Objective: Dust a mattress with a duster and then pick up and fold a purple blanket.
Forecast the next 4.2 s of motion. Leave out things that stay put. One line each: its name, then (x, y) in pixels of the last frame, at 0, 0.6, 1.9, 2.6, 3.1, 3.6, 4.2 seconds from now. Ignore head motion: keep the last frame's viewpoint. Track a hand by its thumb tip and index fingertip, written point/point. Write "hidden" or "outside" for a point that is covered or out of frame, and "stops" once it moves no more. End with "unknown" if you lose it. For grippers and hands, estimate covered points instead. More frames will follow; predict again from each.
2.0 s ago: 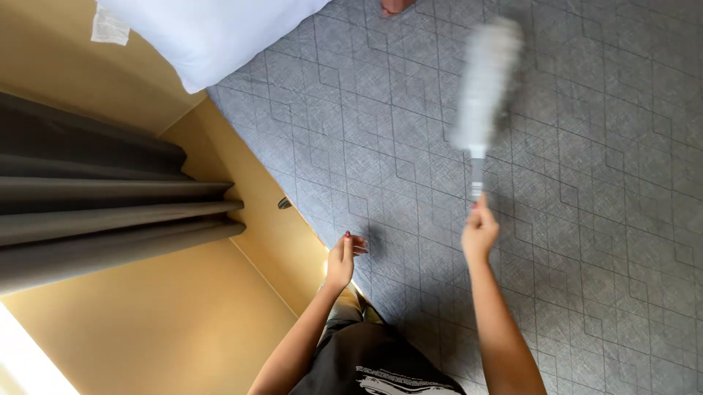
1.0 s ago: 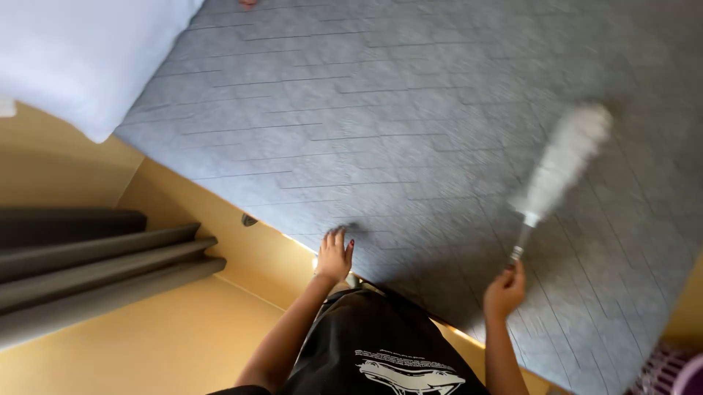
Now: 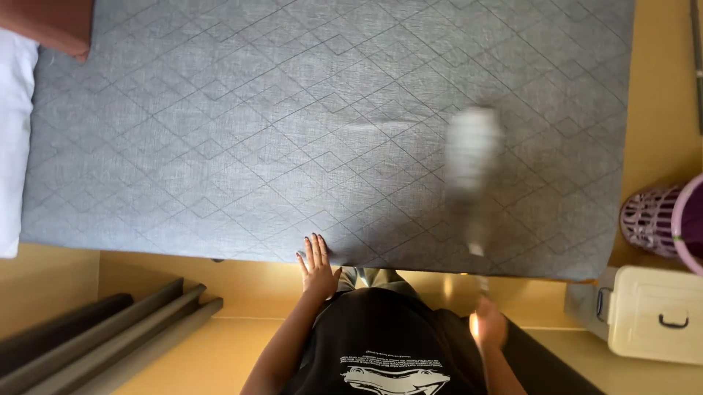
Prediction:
fluffy grey duster: (472, 181) (311, 192) (348, 238) (621, 185) (362, 228) (660, 220) (370, 201)
left hand: (345, 267)/(318, 237) (329, 281)/(317, 246) (411, 278)/(404, 244) (419, 277)/(409, 241) (419, 278)/(408, 242) (407, 277)/(409, 243) (389, 277)/(396, 249)
right hand: (481, 299)/(483, 298) (363, 290)/(366, 290) (442, 277)/(443, 275) (552, 260)/(546, 259) (457, 257)/(453, 255) (580, 264)/(567, 266) (449, 281)/(449, 273)

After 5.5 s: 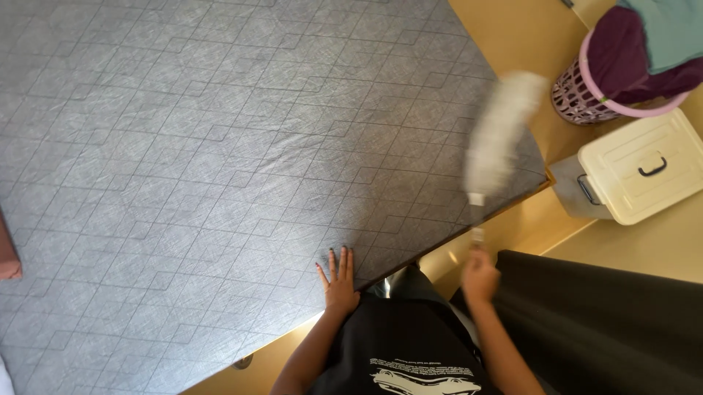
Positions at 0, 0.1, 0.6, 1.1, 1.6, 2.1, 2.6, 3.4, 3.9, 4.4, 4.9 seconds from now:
fluffy grey duster: (494, 148) (399, 149) (395, 131) (379, 96) (290, 157) (394, 14) (259, 120) (324, 200) (528, 52) (310, 310) (564, 164)
left hand: (361, 293)/(351, 251) (361, 293)/(342, 250) (368, 271)/(335, 246) (364, 246)/(333, 244) (369, 234)/(337, 234) (363, 194)/(319, 198) (364, 189)/(316, 174) (374, 208)/(331, 194) (381, 237)/(348, 227) (384, 282)/(355, 264) (380, 307)/(353, 277)
right hand: (474, 253)/(474, 252) (426, 254)/(425, 253) (451, 218)/(452, 215) (426, 192)/(426, 194) (384, 164)/(379, 165) (409, 117)/(407, 123) (350, 142)/(351, 144) (430, 195)/(421, 192) (512, 156)/(509, 158) (413, 267)/(405, 263) (540, 231)/(538, 232)

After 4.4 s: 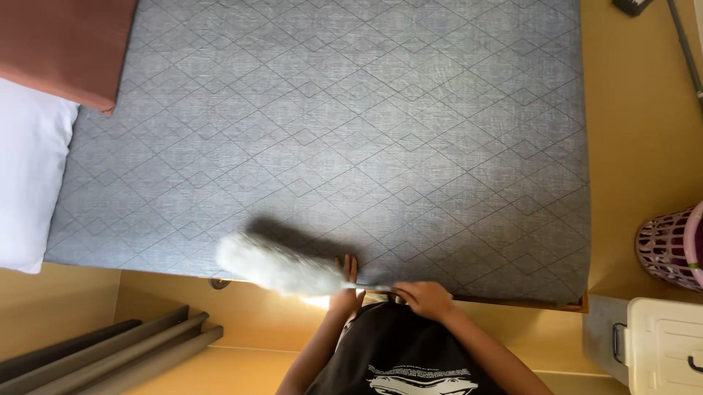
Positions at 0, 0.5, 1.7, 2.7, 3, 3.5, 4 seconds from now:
fluffy grey duster: (292, 272) (604, 292) (500, 202) outside outside outside outside
left hand: (367, 291)/(352, 260) (351, 309)/(344, 270) (528, 301)/(530, 301) (667, 390)/(657, 384) (677, 375)/(662, 380) (691, 338)/(670, 332) (644, 305)/(631, 300)
right hand: (399, 294)/(394, 286) (538, 340)/(535, 340) (531, 331)/(533, 316) (663, 388)/(639, 375) outside outside (658, 357)/(661, 364)

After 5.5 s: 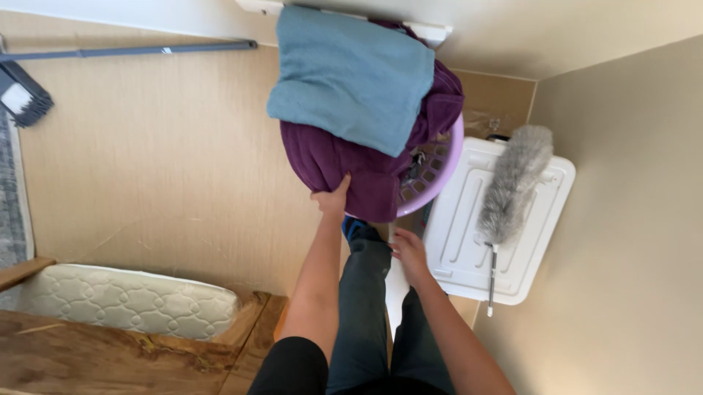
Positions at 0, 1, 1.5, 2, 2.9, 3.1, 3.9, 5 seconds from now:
purple fleece blanket: (357, 165) (412, 336) (425, 329) (276, 380) outside outside outside outside
left hand: (347, 175)/(312, 192) outside/(437, 335) outside/(463, 381) outside outside outside outside outside
right hand: (397, 237)/(396, 228) (482, 282)/(435, 270) (503, 261)/(467, 259) (374, 284)/(366, 281) (67, 355)/(101, 332) outside outside outside

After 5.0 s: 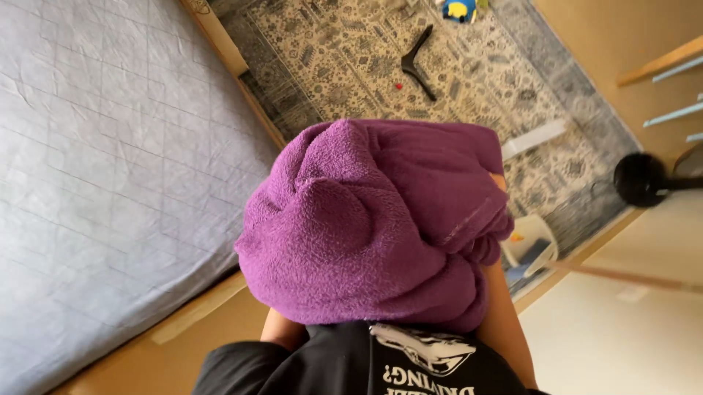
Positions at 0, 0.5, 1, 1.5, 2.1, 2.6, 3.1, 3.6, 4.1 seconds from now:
purple fleece blanket: (371, 225) (404, 172) (319, 32) outside outside outside (31, 22) outside (112, 30)
right hand: (505, 198)/(488, 185) (528, 113)/(506, 106) outside outside outside outside outside outside/(138, 10) outside

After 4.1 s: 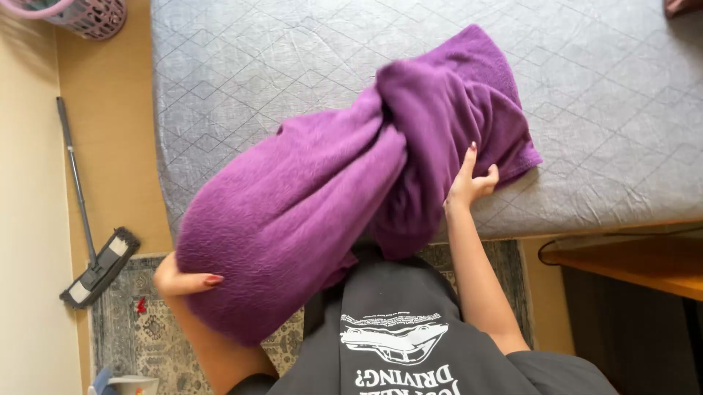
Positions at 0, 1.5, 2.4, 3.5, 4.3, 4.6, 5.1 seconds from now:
purple fleece blanket: (357, 181) (435, 152) (385, 144) (369, 131) (348, 164) (338, 165) (334, 166)
right hand: (472, 147)/(495, 166) (494, 196)/(477, 180) (511, 198)/(487, 180) (414, 181)/(464, 142) (388, 250)/(360, 216) (369, 236)/(359, 221) (334, 88)/(347, 86)

